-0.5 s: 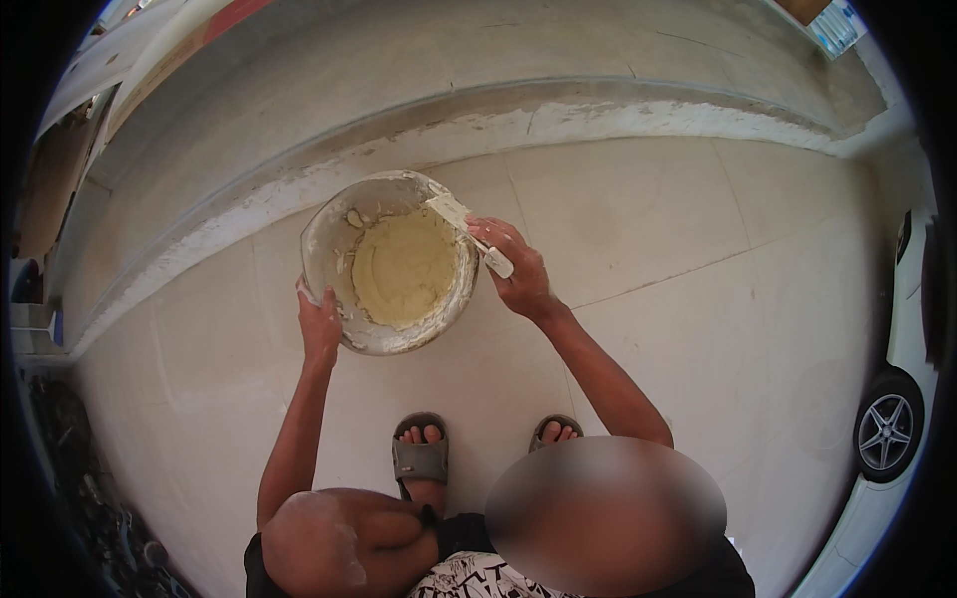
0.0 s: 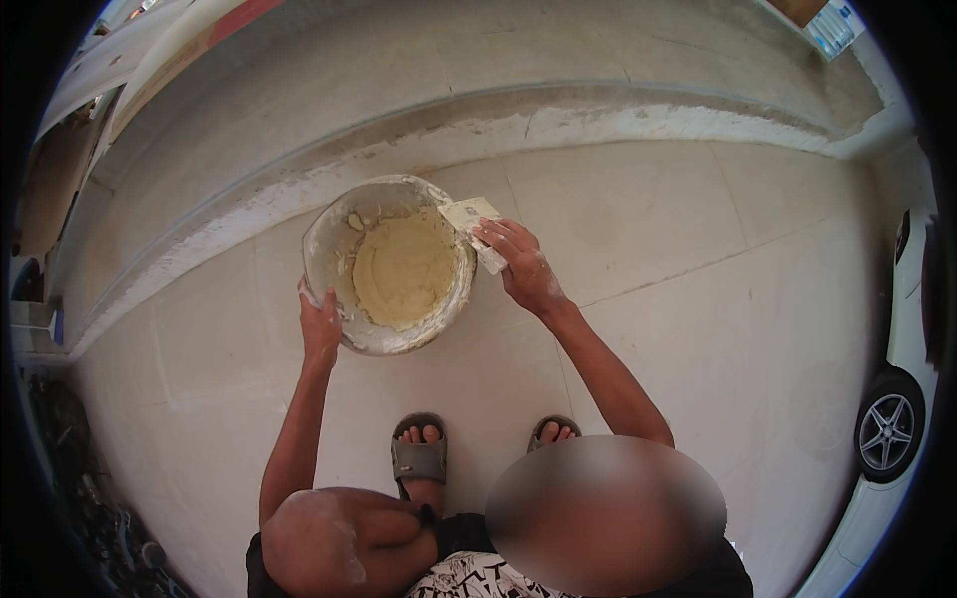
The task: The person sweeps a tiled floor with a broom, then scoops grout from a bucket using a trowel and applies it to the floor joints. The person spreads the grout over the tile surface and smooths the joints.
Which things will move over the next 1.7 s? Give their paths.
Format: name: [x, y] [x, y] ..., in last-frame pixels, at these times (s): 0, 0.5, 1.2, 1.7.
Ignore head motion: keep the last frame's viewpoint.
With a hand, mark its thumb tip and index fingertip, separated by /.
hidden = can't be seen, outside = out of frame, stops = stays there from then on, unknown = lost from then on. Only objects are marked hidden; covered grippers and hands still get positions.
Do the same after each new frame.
flat grout-covered trowel: [476, 229] [525, 194] [497, 220] [463, 258]
left hand: [328, 289]/[310, 271] [328, 282]/[310, 260] [334, 273]/[319, 254] [334, 273]/[319, 253]
right hand: [504, 254]/[477, 230] [530, 183]/[534, 148] [484, 205]/[485, 183] [457, 246]/[463, 213]

